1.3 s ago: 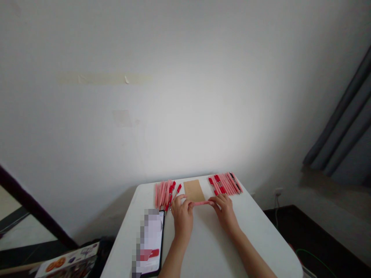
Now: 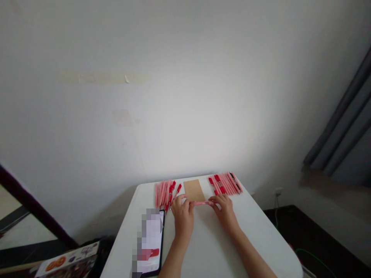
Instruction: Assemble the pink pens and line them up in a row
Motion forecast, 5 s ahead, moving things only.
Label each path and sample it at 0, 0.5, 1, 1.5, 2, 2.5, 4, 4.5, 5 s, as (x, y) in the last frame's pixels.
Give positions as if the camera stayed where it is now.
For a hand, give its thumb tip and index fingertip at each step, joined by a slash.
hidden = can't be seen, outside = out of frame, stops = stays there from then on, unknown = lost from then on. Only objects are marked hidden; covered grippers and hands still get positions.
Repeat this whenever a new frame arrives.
pink pen: (201, 203) (201, 204) (201, 203) (201, 204) (201, 204) (200, 203) (206, 201) (215, 202) (221, 205)
left hand: (193, 202)/(193, 203) (192, 202)/(193, 204) (192, 201)/(191, 204) (191, 201)/(192, 204) (191, 202)/(191, 204) (191, 201)/(191, 202) (196, 203)/(196, 203) (202, 207)/(198, 205) (201, 209)/(198, 206)
right hand: (209, 202)/(208, 201) (209, 202)/(208, 204) (208, 202)/(208, 202) (209, 202)/(208, 204) (209, 202)/(208, 204) (209, 201)/(208, 202) (215, 197)/(213, 197) (229, 191)/(223, 192) (232, 192)/(231, 199)

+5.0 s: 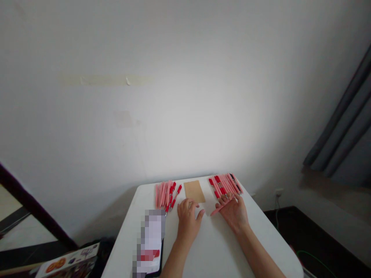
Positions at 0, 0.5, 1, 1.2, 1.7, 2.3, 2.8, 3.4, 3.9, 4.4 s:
pink pen: (222, 206) (222, 206) (222, 206) (222, 206) (221, 206) (218, 202) (217, 195) (218, 198) (217, 200) (216, 203)
brown paper pad: (194, 192) (194, 192) (194, 192) (194, 192) (194, 192) (196, 193) (200, 198) (202, 199) (204, 203) (206, 205)
right hand: (232, 193)/(231, 200) (233, 194)/(232, 200) (235, 191)/(231, 199) (232, 194)/(232, 200) (228, 191)/(224, 191) (228, 192)/(221, 191) (217, 197)/(218, 196) (216, 199)/(216, 199) (213, 200)/(211, 198) (210, 206)/(209, 206)

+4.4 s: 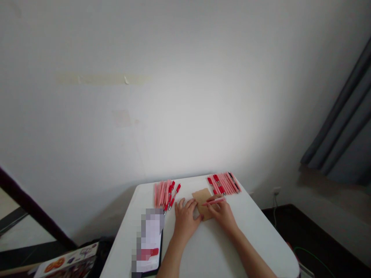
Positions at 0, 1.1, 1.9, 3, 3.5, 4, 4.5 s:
pink pen: (214, 202) (214, 201) (216, 200) (219, 198) (219, 198) (223, 197) (222, 202)
brown paper pad: (204, 204) (204, 204) (204, 204) (197, 197) stops
left hand: (200, 216)/(197, 202) (200, 216)/(198, 203) (200, 216)/(198, 203) (195, 207)/(194, 201) (192, 204)/(193, 198) stops
right hand: (208, 204)/(207, 204) (208, 204)/(206, 206) (210, 202)/(209, 204) (213, 200)/(212, 200) (213, 199)/(211, 198) (223, 193)/(216, 193) (231, 189)/(225, 199)

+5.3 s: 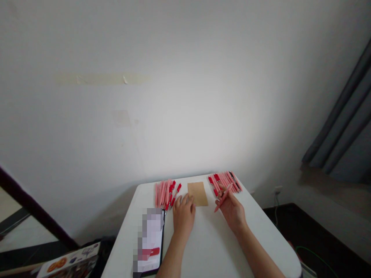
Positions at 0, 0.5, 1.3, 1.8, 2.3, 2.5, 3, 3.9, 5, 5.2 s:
pink pen: (223, 199) (203, 199) (199, 202) (199, 201) (202, 198) (203, 197) (212, 189) (236, 184) stops
left hand: (192, 204)/(194, 196) (198, 203)/(197, 198) (192, 199)/(194, 201) (190, 198)/(190, 199) (193, 197)/(192, 197) (193, 195)/(192, 195) (202, 191)/(199, 182) (204, 203)/(205, 194) (204, 203)/(205, 196) (199, 204)/(201, 197)
right hand: (230, 190)/(221, 188) (209, 203)/(205, 195) (207, 205)/(204, 200) (211, 203)/(205, 199) (214, 200)/(210, 197) (217, 200)/(212, 197) (224, 195)/(222, 194) (237, 189)/(236, 190) (237, 190)/(235, 189) (234, 190)/(231, 188)

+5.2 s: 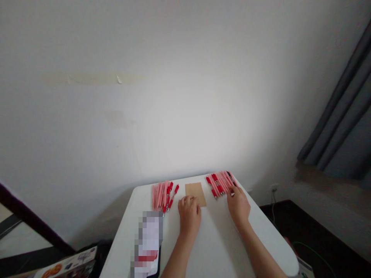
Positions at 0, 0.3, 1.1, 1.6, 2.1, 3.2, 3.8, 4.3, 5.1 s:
red-capped pen: (173, 198) (173, 198) (173, 197) (176, 200) (187, 198) (197, 200) stops
left hand: (197, 206)/(199, 199) (185, 204)/(187, 200) (174, 205)/(173, 200) (174, 203)/(173, 201) (183, 201)/(184, 199) (190, 202)/(190, 200) stops
right hand: (231, 190)/(229, 188) (213, 193)/(209, 191) (205, 201)/(200, 201) (206, 201)/(201, 200) (207, 198)/(203, 195) (206, 197)/(203, 196) (206, 197)/(203, 198) (208, 196)/(207, 190) (207, 196)/(207, 195)

